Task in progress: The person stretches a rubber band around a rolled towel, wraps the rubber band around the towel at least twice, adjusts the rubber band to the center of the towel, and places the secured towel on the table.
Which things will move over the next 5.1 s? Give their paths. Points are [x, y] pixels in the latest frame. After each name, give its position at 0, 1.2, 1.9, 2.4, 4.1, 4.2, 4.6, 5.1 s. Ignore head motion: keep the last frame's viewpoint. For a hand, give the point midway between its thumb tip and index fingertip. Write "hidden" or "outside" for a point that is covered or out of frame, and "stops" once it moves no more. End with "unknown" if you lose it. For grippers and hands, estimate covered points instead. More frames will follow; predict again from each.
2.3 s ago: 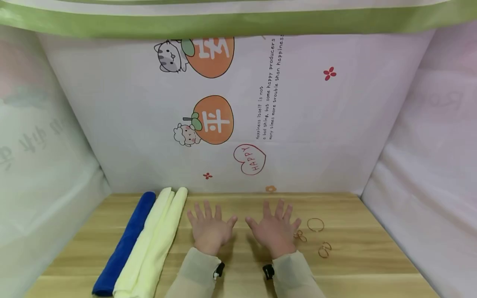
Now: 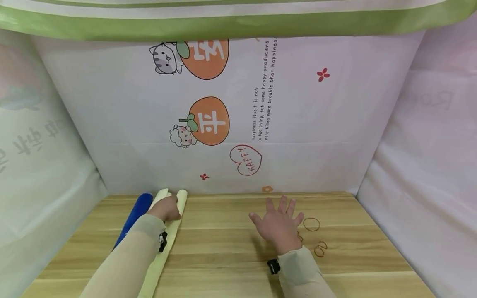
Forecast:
pale yellow rolled towel: hidden [192, 245] [196, 245] [201, 243] [221, 247] [220, 247] [219, 246] [217, 245]
red-brown rubber band: [312, 223] [312, 223] [312, 223] [312, 223] hidden hidden [312, 215] [305, 205]

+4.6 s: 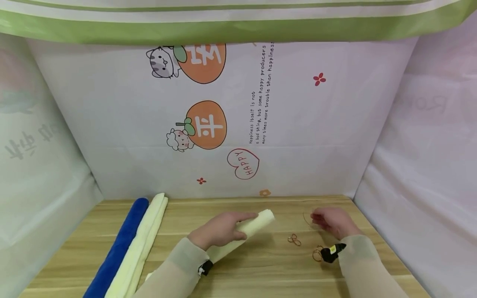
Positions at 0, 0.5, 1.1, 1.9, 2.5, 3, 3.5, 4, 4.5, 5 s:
pale yellow rolled towel: [217, 251] [215, 250] [214, 250] [215, 250] [219, 253] [222, 256] [222, 257] [220, 247] [213, 236] [225, 241]
red-brown rubber band: [309, 219] [303, 208] [308, 209] [319, 212] [283, 216] [272, 225] [266, 225] [257, 215] [250, 210] [236, 217]
left hand: [257, 226] [255, 224] [255, 223] [255, 223] [262, 227] [268, 229] [273, 228] [261, 212] [244, 191] [252, 199]
right hand: [317, 213] [313, 202] [317, 196] [311, 196] [278, 214] [271, 223] [266, 225] [267, 221] [272, 243] [222, 254]

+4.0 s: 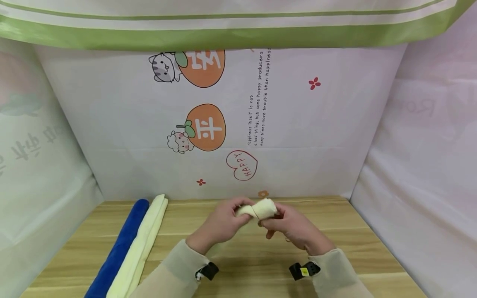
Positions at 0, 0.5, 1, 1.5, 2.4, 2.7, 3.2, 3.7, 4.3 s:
pale yellow rolled towel: [220, 244] [213, 234] [224, 239] [225, 238] [217, 246] [216, 247] [214, 235] [211, 235] [209, 242]
red-brown rubber band: [256, 214] [249, 209] [235, 213] [248, 192] [252, 215] [252, 220] [244, 204] [240, 200] [248, 213]
left hand: [259, 211] [242, 191] [250, 198] [237, 185] [255, 215] [255, 215] [250, 204] [246, 199] [255, 212]
right hand: [265, 219] [269, 240] [221, 248] [263, 186] [253, 207] [251, 217] [256, 217] [265, 205] [259, 212]

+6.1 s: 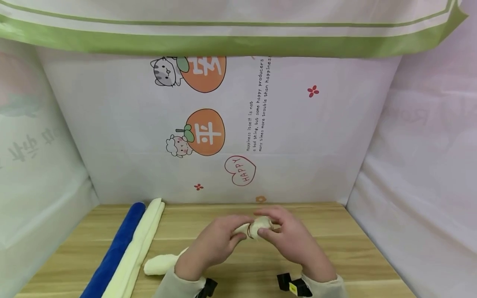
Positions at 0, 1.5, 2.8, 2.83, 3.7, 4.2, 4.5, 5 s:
pale yellow rolled towel: [205, 250] [207, 261] [210, 256] [210, 256] [207, 253] [208, 254] [209, 255] [213, 256]
left hand: [256, 230] [247, 237] [255, 239] [255, 239] [243, 229] [251, 233] stops

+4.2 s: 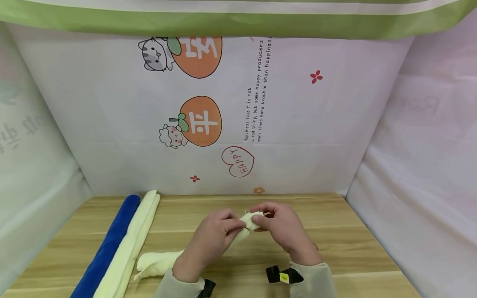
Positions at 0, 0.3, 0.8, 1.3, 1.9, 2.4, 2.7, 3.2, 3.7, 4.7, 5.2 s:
pale yellow rolled towel: [204, 252] [205, 252] [209, 254] [210, 257] [210, 258] [198, 249] [198, 250] [201, 256] [205, 261] [213, 260] [223, 256]
red-brown rubber band: [246, 228] [246, 229] [248, 226] [248, 225] [246, 226] [237, 224] [239, 223] [241, 227] [244, 229] [242, 234] [234, 240]
left hand: [249, 229] [249, 229] [249, 226] [250, 225] [247, 222] [245, 226] [244, 224] [245, 225] [248, 229] [246, 240] [236, 246]
right hand: [255, 215] [255, 214] [259, 212] [258, 211] [263, 216] [251, 211] [256, 215] [258, 218] [261, 217] [265, 210] [278, 205]

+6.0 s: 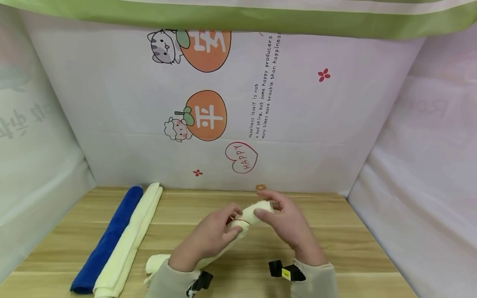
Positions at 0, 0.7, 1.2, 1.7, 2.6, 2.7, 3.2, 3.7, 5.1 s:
pale yellow rolled towel: [213, 248] [213, 249] [214, 252] [219, 248] [231, 232] [228, 227] [219, 217] [224, 222] [229, 237]
red-brown rubber band: [241, 222] [247, 224] [248, 226] [248, 231] [235, 230] [234, 225] [219, 216] [230, 221] [241, 229]
left hand: [248, 223] [251, 225] [253, 226] [251, 236] [234, 232] [243, 228] [236, 215] [242, 217] [246, 228]
right hand: [259, 204] [261, 210] [258, 210] [261, 209] [280, 198] [276, 199] [262, 202] [268, 199] [269, 205]

